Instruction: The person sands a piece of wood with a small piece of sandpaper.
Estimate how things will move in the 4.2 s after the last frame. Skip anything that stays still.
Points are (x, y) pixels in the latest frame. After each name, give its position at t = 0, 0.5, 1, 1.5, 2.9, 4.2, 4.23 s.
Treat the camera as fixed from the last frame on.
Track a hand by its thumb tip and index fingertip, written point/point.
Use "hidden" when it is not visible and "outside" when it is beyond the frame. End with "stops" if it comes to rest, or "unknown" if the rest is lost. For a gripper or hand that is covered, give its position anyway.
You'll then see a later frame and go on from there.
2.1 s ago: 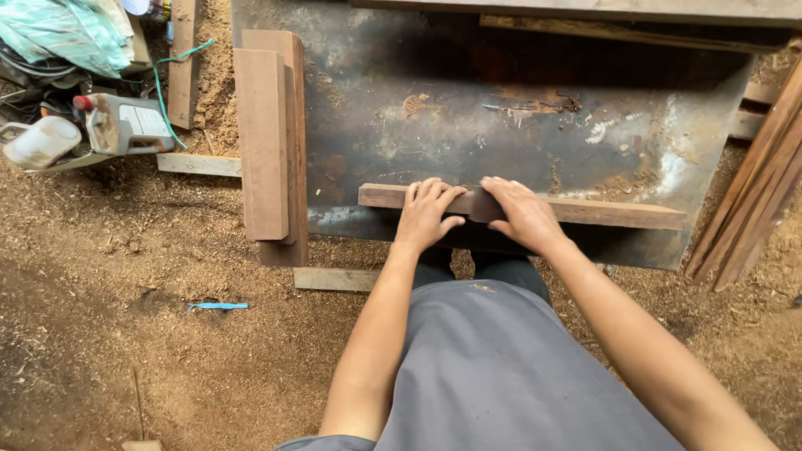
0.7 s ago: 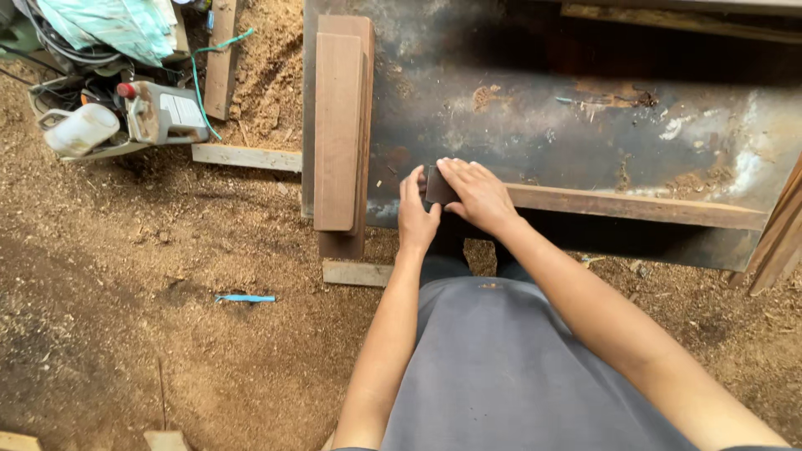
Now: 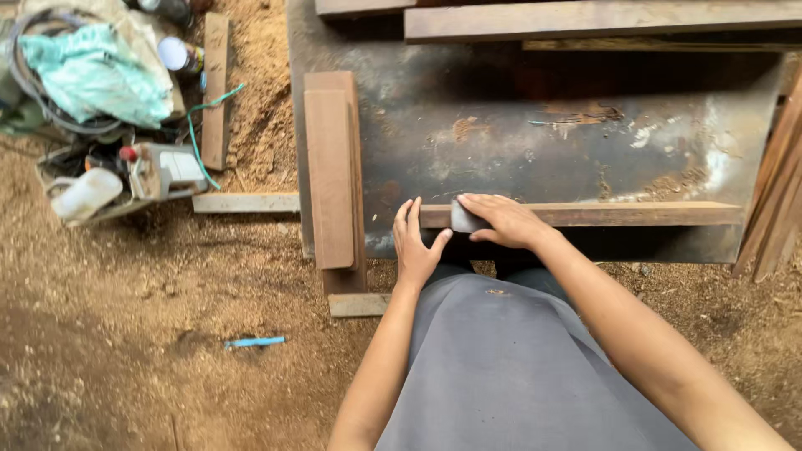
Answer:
long reddish-brown wooden beam: (576, 214) (595, 211) (606, 213) (591, 207) (594, 220) (587, 198) (584, 199)
small piece of sandpaper: (469, 217) (494, 215) (537, 216) (578, 199) (658, 210) (730, 188) (721, 189)
left hand: (444, 235)/(420, 203) (464, 237)/(446, 199) (513, 229)/(509, 189) (554, 220)/(542, 193) (586, 231)/(595, 205) (603, 229)/(614, 175) (599, 228)/(615, 176)
right hand: (471, 239)/(459, 196) (494, 224)/(483, 200) (530, 219)/(527, 196) (584, 215)/(576, 201) (648, 219)/(647, 211) (709, 198)/(714, 193) (702, 198)/(706, 192)

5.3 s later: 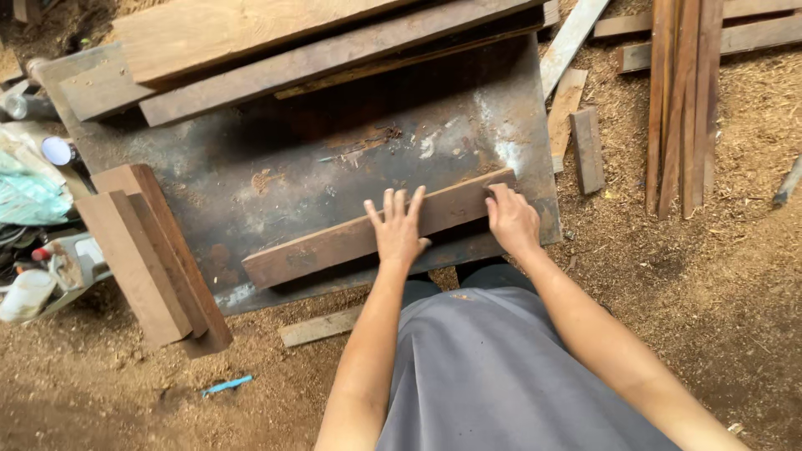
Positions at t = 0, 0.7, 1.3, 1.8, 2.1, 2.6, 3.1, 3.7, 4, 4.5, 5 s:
long reddish-brown wooden beam: (382, 229) (385, 243) (379, 262) (382, 274) (390, 281) (392, 303) (365, 312) (355, 319) (351, 315) (346, 304) (381, 312)
small piece of sandpaper: (496, 190) (520, 213) (501, 231) (506, 234) (508, 244) (520, 222) (492, 290) (512, 298) (510, 297) (496, 246) (516, 291)
left hand: (424, 244)/(423, 189) (482, 239)/(484, 188) (497, 249)/(495, 211) (510, 260)/(499, 212) (516, 275)/(501, 219) (511, 309)/(503, 242) (500, 313)/(482, 254) (502, 328)/(486, 261) (499, 322)/(485, 256) (494, 310)/(477, 245) (522, 345)/(486, 252)
right hand: (491, 200)/(495, 192) (519, 217)/(515, 190) (501, 227)/(501, 195) (512, 239)/(505, 185) (507, 262)/(497, 201) (519, 255)/(520, 177) (493, 283)/(472, 216) (489, 311)/(515, 235) (476, 303)/(519, 265) (478, 262)/(510, 224) (525, 251)/(466, 208)

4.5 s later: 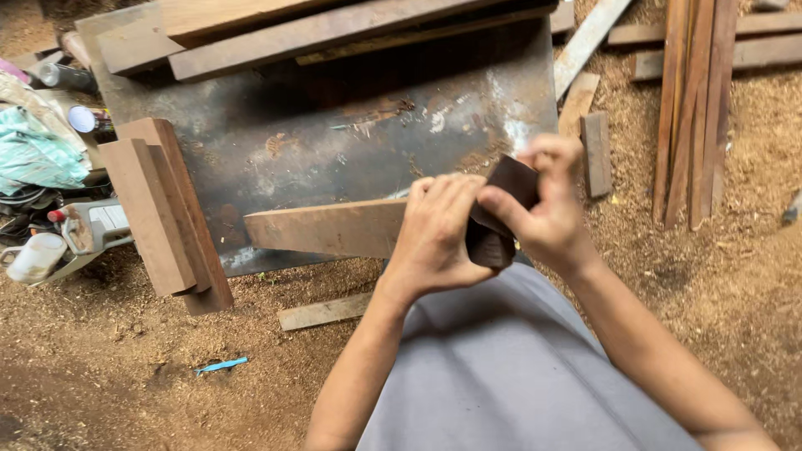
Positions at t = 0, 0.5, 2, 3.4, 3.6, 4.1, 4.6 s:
long reddish-brown wooden beam: (361, 229) (393, 228) (398, 207) (391, 219) (395, 214) stops
small piece of sandpaper: (509, 192) (523, 232) (553, 219) (502, 191) (467, 193) (458, 192) (463, 188)
left hand: (500, 252)/(490, 182) (524, 279)/(498, 179) (445, 211)/(463, 185) (441, 224)/(448, 193) (423, 225)/(417, 189) (392, 228)/(389, 200) (389, 226)/(386, 200)
right hand: (489, 208)/(524, 169) (536, 187)/(484, 154) (550, 190)/(547, 195) (491, 187)/(498, 192) (468, 187)/(475, 197) (455, 188)/(463, 192) (450, 185)/(465, 183)

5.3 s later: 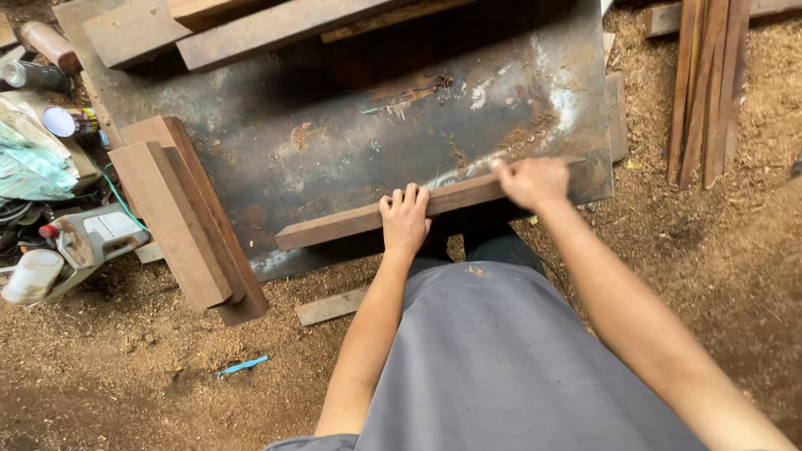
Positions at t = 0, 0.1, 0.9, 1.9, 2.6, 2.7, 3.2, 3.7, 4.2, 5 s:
small piece of sandpaper: (508, 170) (477, 188) (487, 182) (486, 184) (509, 176) (511, 175) (513, 176) (476, 188) (472, 192) (436, 204)
left hand: (426, 221)/(424, 194) (425, 221)/(423, 193) (425, 221)/(429, 190) (427, 224)/(429, 197) (428, 222)/(430, 195) (429, 221)/(431, 194) (430, 220)/(432, 192) (427, 219)/(427, 190) (425, 223)/(424, 192) (409, 228)/(409, 198)
right hand: (494, 161)/(511, 180) (471, 177)/(483, 186) (479, 190)/(493, 173) (505, 192)/(499, 181) (522, 191)/(521, 180) (526, 190)/(522, 180) (521, 192)/(523, 177) (479, 206)/(469, 168) (470, 213)/(463, 175) (433, 222)/(432, 185)

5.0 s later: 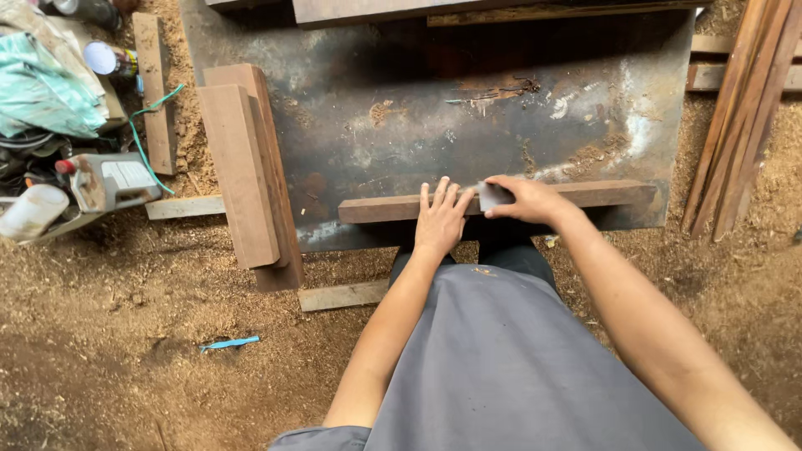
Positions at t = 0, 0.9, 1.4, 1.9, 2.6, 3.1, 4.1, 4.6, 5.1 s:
long reddish-brown wooden beam: (499, 200) (495, 196) (497, 198) (492, 204) (488, 202) (474, 201) (471, 204) (478, 201) (481, 198)
small piece of sandpaper: (495, 197) (477, 193) (461, 195) (430, 200) (361, 200) (361, 199) (392, 199) (418, 196) (373, 214)
left hand: (460, 217)/(468, 186) (430, 218)/(414, 179) (404, 220)/(384, 190) (375, 217)/(346, 189) (347, 212)/(343, 193) (339, 213)/(335, 197) (337, 214)/(333, 201) (336, 215)/(332, 201) (336, 208)/(334, 192)
right hand: (491, 214)/(492, 178) (468, 213)/(468, 178) (451, 213)/(452, 178) (418, 218)/(425, 183) (359, 219)/(366, 182) (357, 215)/(360, 182) (377, 209)/(385, 185) (403, 207)/(409, 182) (368, 233)/(359, 188)

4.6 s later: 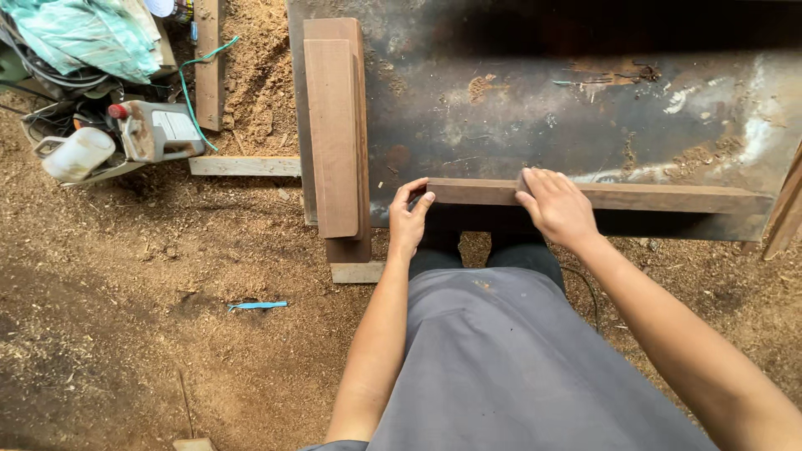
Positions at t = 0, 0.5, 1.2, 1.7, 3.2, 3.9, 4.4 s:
long reddish-brown wooden beam: (595, 197) (598, 194) (611, 184) (606, 198) (605, 193) (593, 195) (603, 196)
small piece of sandpaper: (529, 184) (482, 198) (482, 187) (538, 202) (616, 193) (610, 195) (622, 198)
left hand: (433, 194)/(428, 180) (434, 187)/(432, 171) (434, 173)/(434, 160) (436, 189)/(434, 172) (540, 211)/(547, 171) (580, 208)/(594, 180) (596, 212)/(606, 182)
right hand: (512, 194)/(519, 169) (471, 217)/(473, 169) (471, 201)/(478, 157) (522, 215)/(530, 175) (595, 211)/(603, 171) (611, 215)/(619, 176) (623, 216)/(631, 175)

